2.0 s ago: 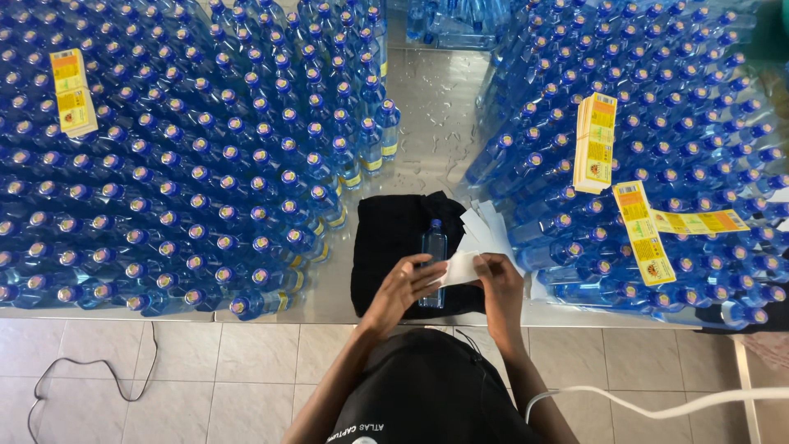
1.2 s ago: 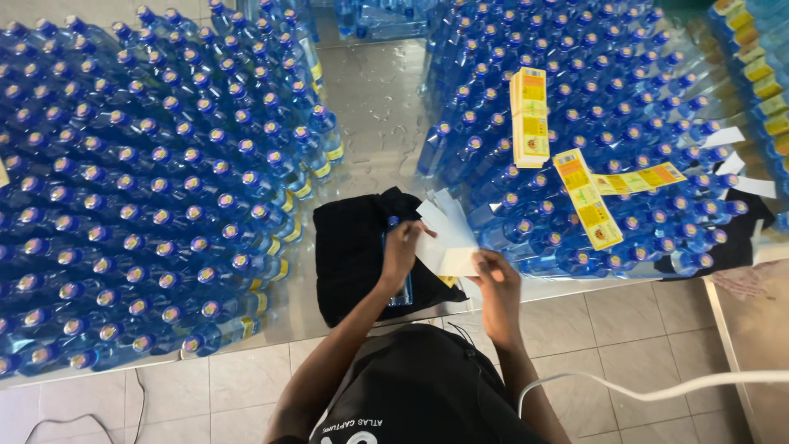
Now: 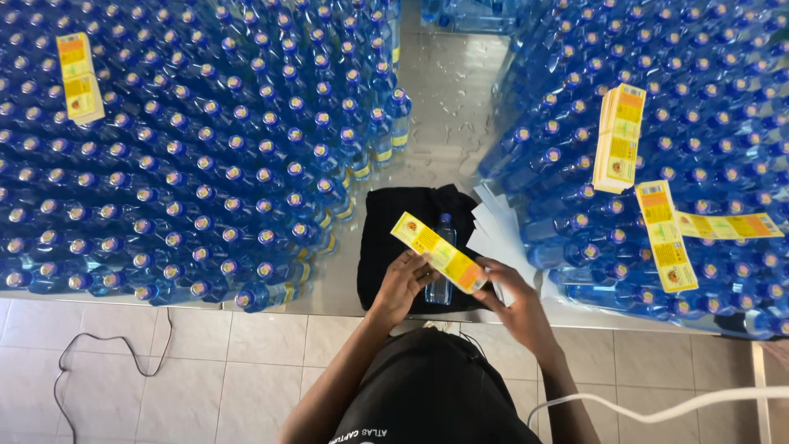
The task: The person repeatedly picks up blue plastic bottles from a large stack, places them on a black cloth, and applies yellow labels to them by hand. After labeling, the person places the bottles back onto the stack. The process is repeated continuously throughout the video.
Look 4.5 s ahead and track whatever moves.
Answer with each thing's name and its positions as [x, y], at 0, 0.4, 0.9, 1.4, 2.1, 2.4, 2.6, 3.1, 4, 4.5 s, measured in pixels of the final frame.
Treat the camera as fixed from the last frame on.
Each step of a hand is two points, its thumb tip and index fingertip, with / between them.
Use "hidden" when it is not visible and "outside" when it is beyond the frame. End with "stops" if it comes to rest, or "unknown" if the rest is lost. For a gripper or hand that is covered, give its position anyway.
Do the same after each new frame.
yellow label: [439, 253] [444, 268] [441, 281] [441, 283] [442, 285] [442, 284] [442, 286] [438, 282] [428, 280] [417, 274]
left hand: [426, 258]/[424, 259] [437, 273]/[435, 273] [429, 286]/[429, 291] [429, 289]/[429, 295] [432, 289]/[430, 294] [431, 285]/[427, 293] [431, 287]/[425, 291] [429, 287]/[423, 290] [428, 284]/[423, 288] [409, 277]/[383, 265]
right hand: [476, 296]/[478, 280] [479, 289]/[465, 290] [464, 287]/[467, 285] [462, 285]/[465, 289] [462, 287]/[464, 291] [458, 288]/[464, 290] [459, 288]/[462, 292] [456, 283]/[456, 288] [434, 274]/[454, 272] [421, 276]/[426, 264]

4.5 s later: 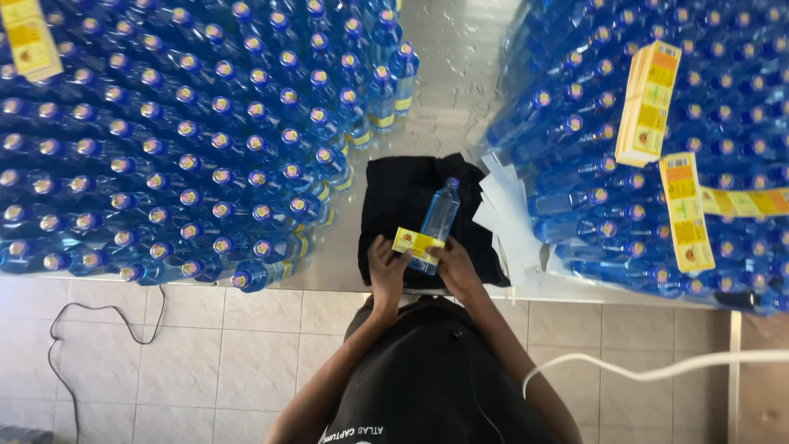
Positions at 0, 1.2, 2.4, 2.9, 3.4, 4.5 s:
blue plastic bottle: [435, 226] [454, 145] outside stops
blue plastic bottle: [517, 121] [517, 121] [517, 121] [519, 118] [500, 120] [443, 238]
yellow label: [420, 245] [437, 161] [406, 22] stops
yellow label: [748, 202] [748, 202] [748, 202] [748, 202] [748, 202] [480, 254]
left hand: [413, 249]/[385, 235] [423, 250]/[393, 206] [457, 210]/[460, 188] [517, 134]/[503, 82] [506, 133]/[482, 101] [452, 229]/[447, 209]
right hand: [425, 248]/[429, 235] [436, 165]/[459, 139] [570, 234]/[570, 218] [672, 250]/[678, 243] [711, 241]/[726, 222] [494, 257]/[493, 243]

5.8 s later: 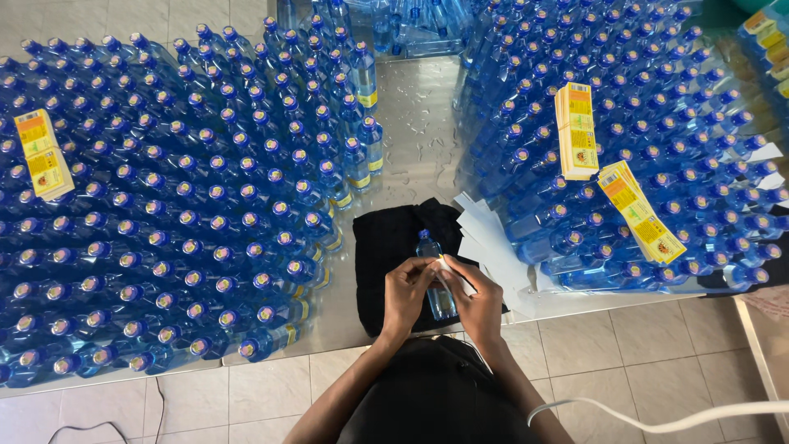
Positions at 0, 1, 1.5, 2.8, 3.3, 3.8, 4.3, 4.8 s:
yellow label: [454, 276] [459, 266] [462, 266] [462, 269] [428, 282] [436, 272] [422, 265] [461, 294]
white backing paper strip: [454, 276] [458, 266] [461, 266] [462, 269] [430, 295] [428, 281] [422, 265] [461, 277]
left hand: [437, 264]/[439, 262] [451, 271]/[442, 257] [458, 266]/[454, 260] [433, 268]/[433, 258] [424, 269]/[415, 246] [390, 276]/[393, 265] [409, 296]/[421, 278] [461, 282]/[460, 266]
right hand: [443, 273]/[445, 253] [453, 285]/[454, 259] [458, 278]/[461, 255] [499, 267]/[496, 271] [484, 279]/[487, 258] [457, 270]/[454, 266] [443, 265]/[441, 263] [459, 280]/[460, 275]

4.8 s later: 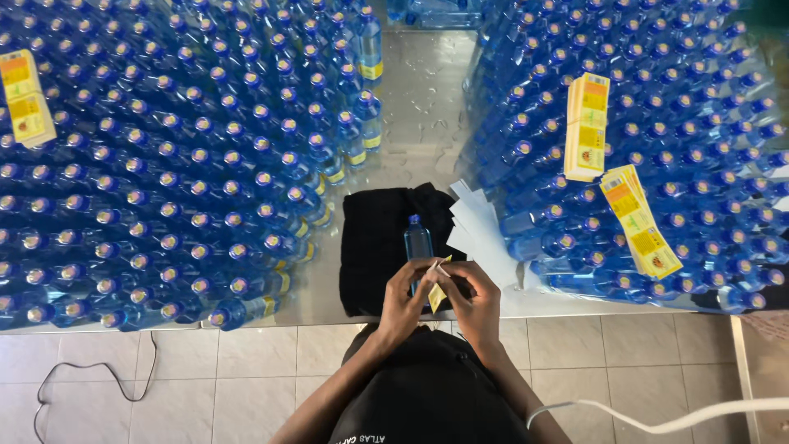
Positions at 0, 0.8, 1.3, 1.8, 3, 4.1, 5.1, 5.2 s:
yellow label: [438, 286] [508, 309] [513, 292] [542, 287] [436, 260] [424, 287] stops
white backing paper strip: [440, 269] [497, 286] [497, 273] [525, 277] hidden hidden hidden hidden
left hand: [439, 275]/[441, 257] [488, 265]/[499, 267] [485, 258]/[490, 261] [520, 271]/[531, 258] [427, 253]/[434, 256] [417, 287]/[408, 297] stops
right hand: [437, 272]/[439, 266] [510, 285]/[507, 277] [521, 291]/[520, 283] [548, 295]/[548, 288] [451, 298]/[443, 291] [441, 286]/[443, 292] [440, 287]/[444, 291] [440, 288]/[448, 286]

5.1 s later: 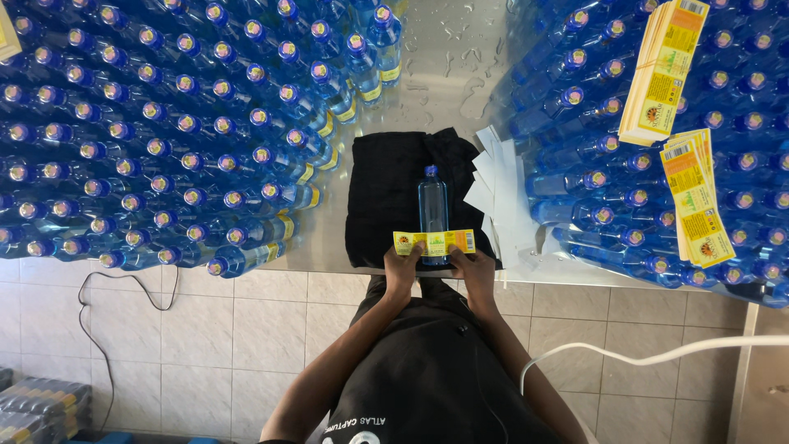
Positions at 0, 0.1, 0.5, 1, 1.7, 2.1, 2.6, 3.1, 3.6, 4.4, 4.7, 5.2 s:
blue plastic bottle: [433, 216] [433, 216] [428, 215] [405, 204] [450, 224] [441, 145] outside outside outside hidden hidden hidden
yellow label: [434, 243] [433, 241] [416, 239] [387, 239] [408, 237] [410, 158] [402, 4] outside hidden hidden hidden hidden
left hand: [428, 241]/[417, 248] [427, 240]/[417, 247] [420, 239]/[409, 244] [386, 242]/[366, 235] [421, 248]/[402, 213] [423, 216]/[377, 159] [354, 273]/[310, 243] [368, 275]/[354, 250] [363, 284]/[350, 263] [446, 233]/[451, 211] [488, 209]/[494, 189] [554, 132]/[544, 90]
right hand: [449, 245]/[452, 248] [448, 246]/[458, 243] [431, 244]/[443, 231] [396, 236]/[399, 217] [403, 252]/[415, 195] [415, 167]/[431, 145] [393, 3]/outside outside outside [560, 44]/[563, 12] [700, 226]/[733, 202] [708, 228]/[726, 217]

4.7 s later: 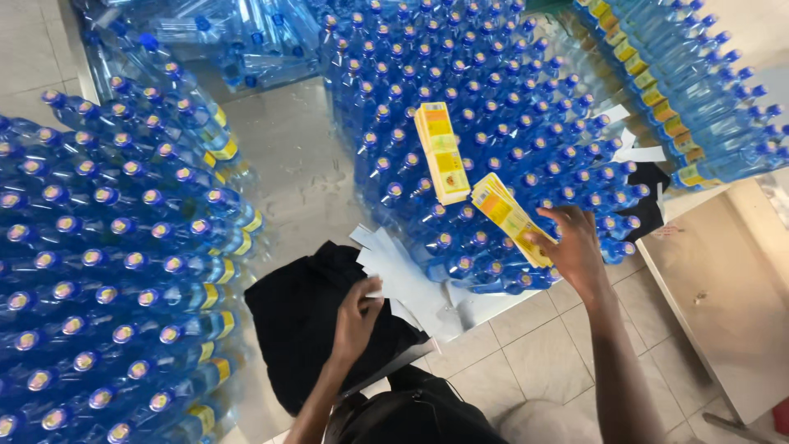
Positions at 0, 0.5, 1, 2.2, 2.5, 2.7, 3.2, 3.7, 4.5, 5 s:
blue plastic bottle: [391, 205] [393, 209] [340, 248] [306, 401] stops
yellow label: [513, 220] [510, 220] [513, 247] [340, 314] [348, 313] [350, 320] [367, 348] [355, 348] [363, 327] [373, 346]
left hand: [380, 297]/[377, 278] [399, 212]/[374, 188] [331, 245]/[298, 232] [309, 310]/[311, 306] [332, 318]/[338, 315] [334, 324]/[335, 314] [333, 323]/[337, 314] [344, 325]/[333, 301] [360, 336]/[361, 323] [353, 327]/[359, 319]
right hand: [526, 236]/[534, 210] [534, 233]/[540, 220] [540, 268]/[540, 260] [384, 321]/[378, 306] [341, 330]/[341, 306] [345, 333]/[345, 308] [355, 330]/[355, 310] [364, 324]/[361, 322] [364, 327]/[362, 327] [368, 332]/[365, 328]

